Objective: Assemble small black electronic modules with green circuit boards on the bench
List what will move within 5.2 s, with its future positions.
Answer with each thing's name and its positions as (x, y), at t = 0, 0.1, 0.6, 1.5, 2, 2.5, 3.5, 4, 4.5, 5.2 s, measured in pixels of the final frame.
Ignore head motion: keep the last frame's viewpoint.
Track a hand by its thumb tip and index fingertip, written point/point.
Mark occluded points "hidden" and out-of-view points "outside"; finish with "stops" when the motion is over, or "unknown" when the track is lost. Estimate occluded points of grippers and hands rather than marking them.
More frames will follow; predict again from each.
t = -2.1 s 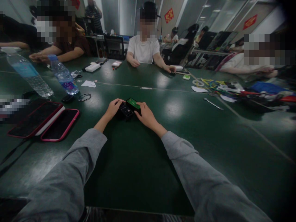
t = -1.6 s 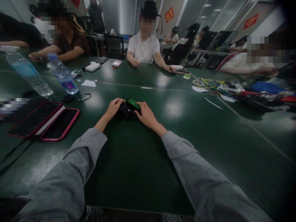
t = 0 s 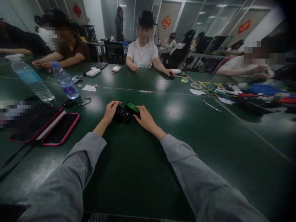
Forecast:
black cover with green circuit board: (133, 109) (133, 108) (131, 109) (126, 111) stops
black electronic module base: (123, 113) (123, 114) (123, 115) (119, 116) stops
right hand: (135, 115)/(135, 107) (135, 115)/(135, 107) (134, 116)/(134, 108) (131, 117)/(128, 112) (127, 121)/(126, 113) stops

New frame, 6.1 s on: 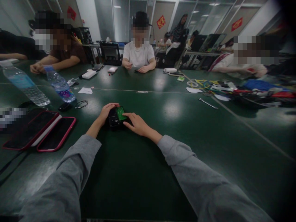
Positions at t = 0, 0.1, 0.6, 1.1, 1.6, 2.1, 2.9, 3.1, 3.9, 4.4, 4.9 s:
black cover with green circuit board: (121, 114) (121, 114) (123, 114) (123, 112) (124, 112) (127, 110) (130, 111) stops

